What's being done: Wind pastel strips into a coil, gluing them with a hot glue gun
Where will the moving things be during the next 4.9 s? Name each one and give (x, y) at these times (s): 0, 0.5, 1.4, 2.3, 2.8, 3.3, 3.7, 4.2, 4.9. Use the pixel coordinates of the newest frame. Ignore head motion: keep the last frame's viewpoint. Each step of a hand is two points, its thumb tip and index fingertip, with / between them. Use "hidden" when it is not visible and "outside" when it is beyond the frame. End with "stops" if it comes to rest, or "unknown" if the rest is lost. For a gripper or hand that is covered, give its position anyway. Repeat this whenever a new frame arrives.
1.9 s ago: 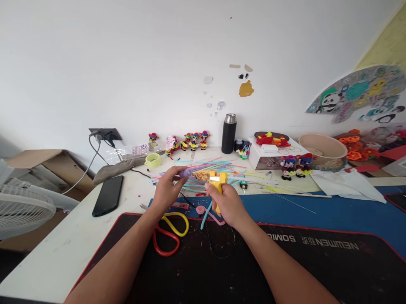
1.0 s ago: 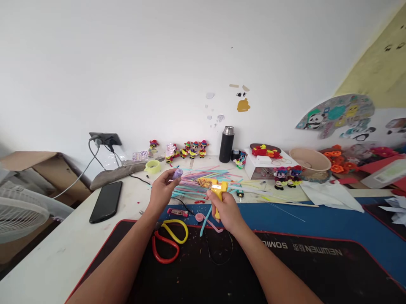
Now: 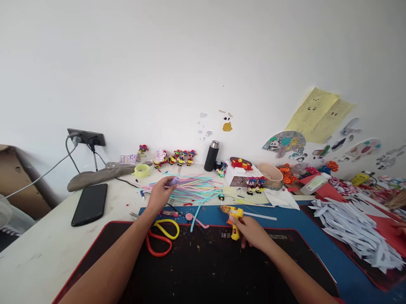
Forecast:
purple coil: (174, 181) (178, 183) (180, 186) (197, 208) (192, 203) (193, 198) stops
pink coil with a loose tail: (189, 216) (189, 216) (188, 211) (196, 192) (200, 188) (199, 194) (197, 194) stops
left hand: (178, 183)/(176, 179) (181, 185)/(181, 181) (181, 187)/(184, 181) (197, 215)/(201, 210) (194, 208)/(196, 203) (196, 205)/(196, 200) stops
right hand: (229, 216)/(233, 229) (210, 215)/(214, 221) (188, 210)/(190, 212) (194, 190)/(194, 194) (200, 185)/(200, 191) (199, 192)/(198, 196) (200, 194)/(194, 195) (199, 196)/(197, 197) (197, 196)/(196, 199)

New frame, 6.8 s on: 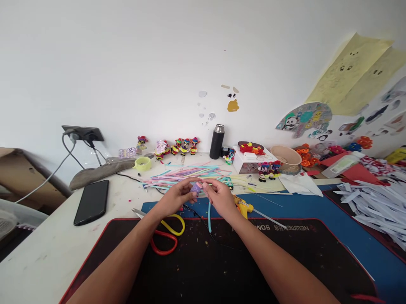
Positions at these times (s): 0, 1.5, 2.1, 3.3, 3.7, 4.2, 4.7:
left hand: (200, 193)/(202, 179) (198, 191)/(198, 184) (199, 196)/(198, 188) (197, 188)/(196, 182) (197, 193)/(199, 189) stops

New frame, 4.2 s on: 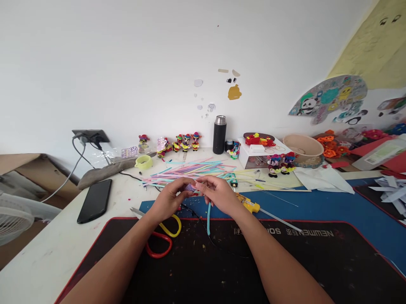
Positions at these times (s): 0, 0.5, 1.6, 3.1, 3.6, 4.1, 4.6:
right hand: (194, 184)/(194, 183) (193, 185)/(193, 187) (192, 185)/(198, 188) stops

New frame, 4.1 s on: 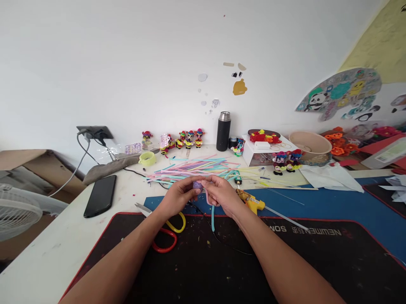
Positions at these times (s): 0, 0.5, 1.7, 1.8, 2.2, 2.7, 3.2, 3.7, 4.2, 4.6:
purple coil: (197, 186) (197, 185) (192, 181) (192, 181) (189, 178) (187, 176) stops
pink coil with a loose tail: (203, 183) (203, 183) (198, 179) (198, 180) (194, 176) (192, 174) stops
left hand: (203, 190)/(206, 180) (203, 190)/(206, 179) (198, 185)/(199, 174) (198, 184)/(199, 175) (195, 182)/(197, 172) (192, 179)/(194, 170) stops
right hand: (200, 179)/(204, 184) (200, 180)/(205, 185) (202, 178)/(209, 187) (202, 177)/(209, 188) (201, 180)/(208, 189) (198, 182)/(203, 190) (200, 183)/(205, 193) (206, 179)/(205, 190) (207, 177)/(206, 189) (203, 177)/(201, 188)

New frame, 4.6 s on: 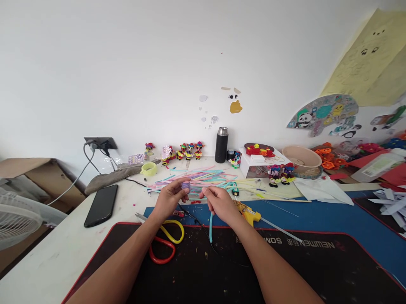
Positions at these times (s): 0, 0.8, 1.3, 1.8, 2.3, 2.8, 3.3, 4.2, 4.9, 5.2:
purple coil: (186, 186) (195, 193) (196, 194) (195, 193) (196, 194) (196, 192) (196, 192) (204, 189) (203, 190) (201, 192)
pink coil with a loose tail: (191, 182) (198, 188) (198, 190) (197, 189) (198, 190) (197, 187) (198, 187) (207, 183) (205, 184) (203, 185)
left hand: (191, 188)/(192, 179) (198, 198)/(200, 178) (199, 199)/(198, 175) (198, 198)/(195, 173) (199, 199)/(195, 173) (198, 197)/(192, 172) (199, 197)/(191, 172) (185, 181)/(187, 181) (176, 175)/(172, 195) (181, 177)/(175, 191)
right hand: (202, 187)/(200, 198) (198, 187)/(196, 192) (198, 188)/(196, 191) (198, 187)/(195, 188) (201, 185)/(199, 193) (200, 185)/(199, 193) (199, 186)/(196, 190) (202, 185)/(205, 185) (201, 187)/(202, 187) (200, 188)/(202, 188)

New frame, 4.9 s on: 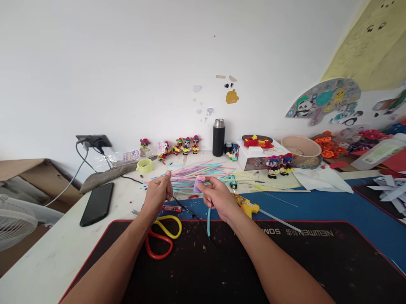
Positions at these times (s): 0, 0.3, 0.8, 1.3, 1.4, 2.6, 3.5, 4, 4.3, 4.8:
purple coil: (199, 185) (197, 186) (196, 187) (197, 187) (196, 188) (193, 190) stops
pink coil with a loose tail: (200, 178) (199, 179) (198, 180) (198, 180) (197, 181) (195, 185) stops
left hand: (171, 171)/(168, 191) (175, 172)/(171, 187) (178, 175)/(170, 194) (190, 189)/(184, 165) (196, 200)/(190, 168) (196, 196)/(196, 184) stops
right hand: (196, 182)/(199, 182) (195, 182)/(198, 182) (193, 184)/(196, 183) (192, 184)/(195, 183) (192, 185)/(194, 183) (190, 189)/(192, 190) stops

